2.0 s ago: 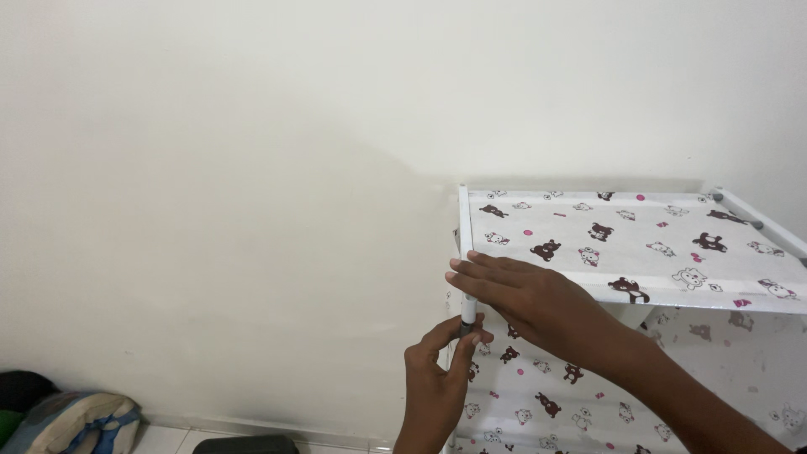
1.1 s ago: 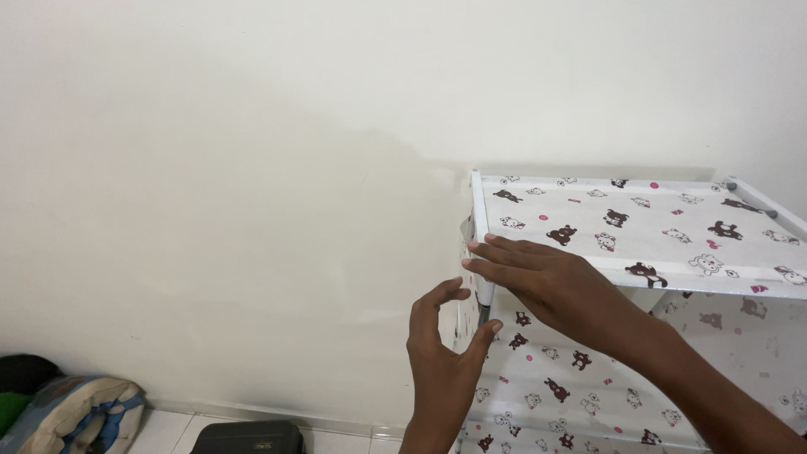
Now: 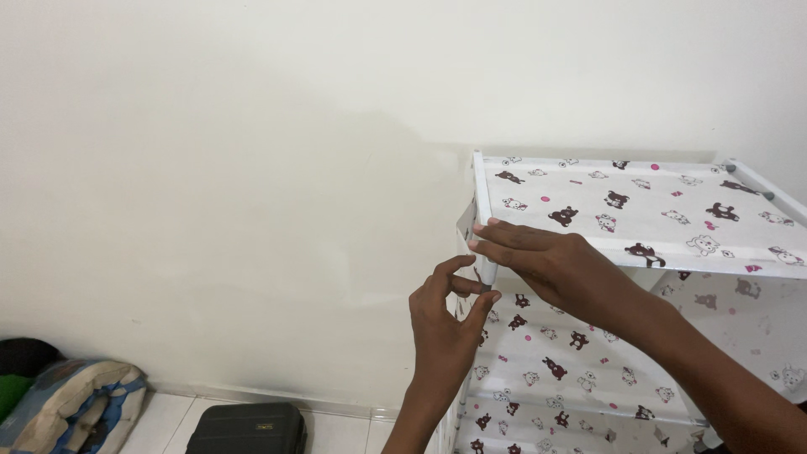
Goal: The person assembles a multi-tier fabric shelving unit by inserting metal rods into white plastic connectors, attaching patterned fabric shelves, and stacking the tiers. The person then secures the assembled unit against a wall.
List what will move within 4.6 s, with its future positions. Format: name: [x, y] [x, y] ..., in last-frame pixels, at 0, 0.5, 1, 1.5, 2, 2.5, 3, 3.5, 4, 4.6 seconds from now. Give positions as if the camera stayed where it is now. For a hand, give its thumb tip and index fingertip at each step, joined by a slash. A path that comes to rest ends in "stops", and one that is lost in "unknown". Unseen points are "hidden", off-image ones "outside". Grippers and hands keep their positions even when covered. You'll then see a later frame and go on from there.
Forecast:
white bear-patterned fabric shelving unit: [630, 305] [633, 308] [640, 305] [647, 299] [652, 297] [650, 302] [647, 304] [667, 308] [667, 308] [649, 314]
left hand: [498, 290]/[475, 260] [486, 217]/[475, 185] [590, 240]/[577, 247] [525, 223]/[536, 211] [503, 257]/[486, 207] [493, 296]/[483, 246] [507, 303]/[491, 255] [519, 295]/[496, 239] [778, 316]/[802, 263] outside
right hand: [513, 271]/[472, 242] [509, 280]/[482, 257] [495, 316]/[502, 289] [513, 310]/[516, 251] [536, 287]/[525, 245] [512, 304]/[494, 258] [507, 302]/[492, 268] [543, 316]/[539, 255] outside outside

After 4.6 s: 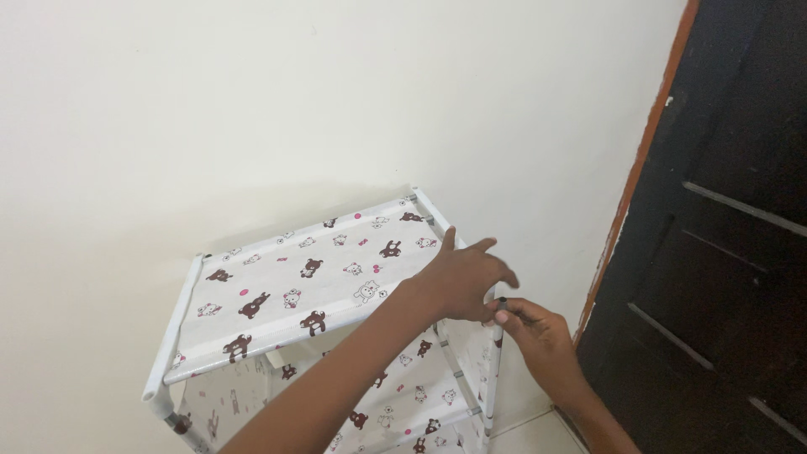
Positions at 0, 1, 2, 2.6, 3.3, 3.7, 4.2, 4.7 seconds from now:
white bear-patterned fabric shelving unit: [347, 353] [343, 365] [337, 374] [334, 376] [335, 374] [335, 374] [333, 373] [325, 392]
left hand: [489, 315]/[514, 284] [467, 311]/[480, 292] [478, 267]/[462, 240] [482, 270]/[465, 243] [357, 296]/[349, 279] [270, 317]/[247, 291] [531, 271]/[510, 248] [526, 272]/[508, 253]
right hand: [498, 315]/[486, 310] [465, 315]/[454, 314] [468, 322]/[459, 317] [470, 325]/[463, 320] [469, 293]/[459, 261] [453, 325]/[445, 283] [468, 334]/[461, 323] [467, 343]/[458, 338]

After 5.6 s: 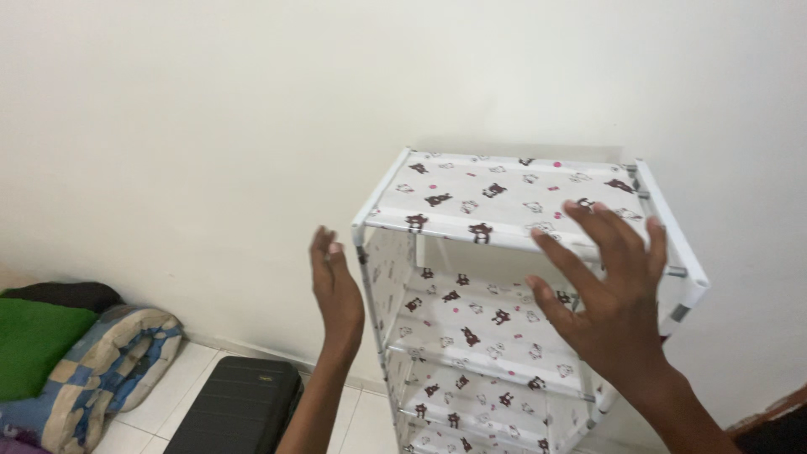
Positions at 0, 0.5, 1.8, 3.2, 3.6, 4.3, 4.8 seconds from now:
white bear-patterned fabric shelving unit: [504, 303] [514, 303] [485, 298] [528, 360] [514, 392] [480, 381] [486, 360]
left hand: [331, 243]/[324, 225] [381, 223]/[390, 215] [677, 359]/[635, 289] [526, 369]/[516, 362] [451, 372]/[462, 352] [390, 294]/[413, 275] [414, 216]/[414, 206]
right hand: [531, 286]/[540, 237] [405, 261]/[392, 217] [628, 372]/[643, 385] [663, 275]/[640, 273] [670, 340]/[645, 330] [611, 400]/[599, 382] [499, 372]/[518, 339]

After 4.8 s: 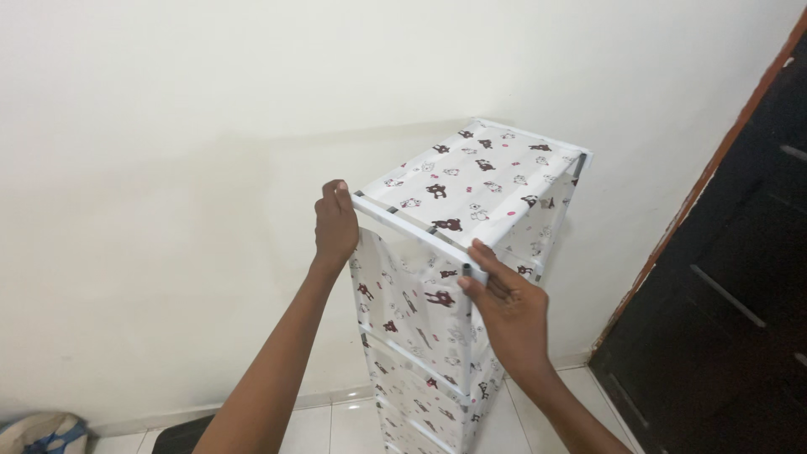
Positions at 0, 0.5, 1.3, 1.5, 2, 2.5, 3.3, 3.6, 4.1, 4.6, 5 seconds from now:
white bear-patterned fabric shelving unit: [448, 284] [441, 286] [453, 291] [453, 289] [452, 275] [442, 259] [430, 256] stops
left hand: [346, 179]/[340, 175] [434, 240]/[397, 210] [370, 215]/[375, 198] [366, 215]/[372, 194] [337, 201]/[316, 178] [547, 227]/[566, 196] [519, 212]/[511, 218] [527, 211]/[518, 217] [540, 214]/[528, 217] [540, 217]/[532, 219] [539, 220]/[539, 201]
right hand: [465, 280]/[471, 250] [516, 231]/[491, 181] [514, 236]/[507, 195] [516, 239]/[509, 196] [525, 225]/[535, 187] [535, 235]/[541, 216] [523, 239]/[508, 234] [519, 241]/[505, 240] [520, 243]/[506, 246] [522, 247]/[510, 251] [521, 243]/[508, 244]

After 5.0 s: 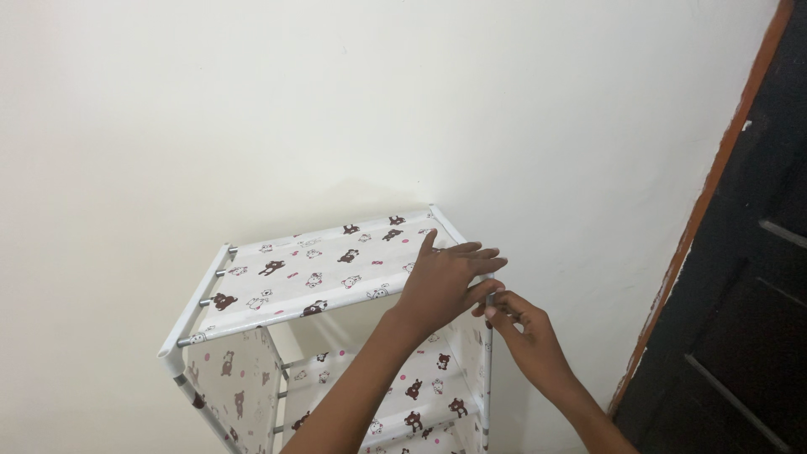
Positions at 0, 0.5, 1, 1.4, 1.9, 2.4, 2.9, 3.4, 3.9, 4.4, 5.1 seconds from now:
white bear-patterned fabric shelving unit: [343, 351] [340, 352] [339, 352] [338, 350] [338, 350] [331, 345] [332, 350] [338, 364] [338, 364] [341, 368] [367, 361]
left hand: [501, 284]/[502, 263] [496, 282]/[502, 263] [499, 277]/[503, 262] [489, 286]/[502, 266] [481, 276]/[489, 258] [483, 288]/[487, 261] [484, 294]/[492, 262] [401, 309]/[403, 289] [274, 349]/[247, 339] [310, 338]/[307, 319] [349, 336]/[338, 323]
right hand: [488, 309]/[478, 308] [490, 295]/[475, 296] [491, 294]/[474, 299] [492, 298]/[475, 299] [492, 298]/[492, 275] [488, 311]/[490, 292] [490, 314]/[494, 293] [510, 298]/[515, 268] [381, 326]/[370, 293] [321, 321]/[284, 306] [351, 320]/[321, 300]

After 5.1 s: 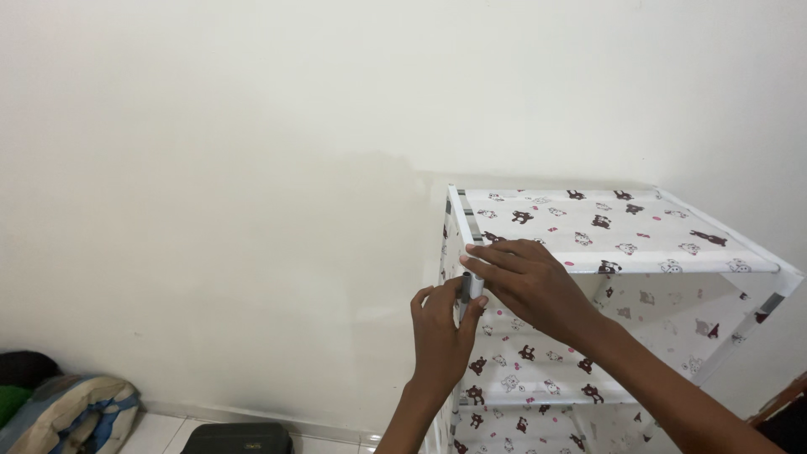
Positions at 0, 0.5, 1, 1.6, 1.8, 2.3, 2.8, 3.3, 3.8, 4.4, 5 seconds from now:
left hand: [485, 301]/[469, 287] [472, 276]/[471, 277] [468, 277]/[469, 287] [459, 275]/[462, 285] [462, 275]/[463, 286] [463, 278]/[464, 285] [473, 279]/[472, 289] [469, 294]/[448, 257] [485, 297]/[482, 246] [479, 303]/[477, 258] [489, 310]/[477, 272]
right hand: [489, 287]/[467, 261] [482, 251]/[459, 230] [481, 252]/[457, 232] [486, 252]/[461, 232] [482, 254]/[458, 234] [484, 250]/[460, 232] [484, 255]/[462, 232] [484, 254]/[466, 234] [491, 293]/[484, 248] [469, 297]/[481, 261] [460, 314]/[479, 279]

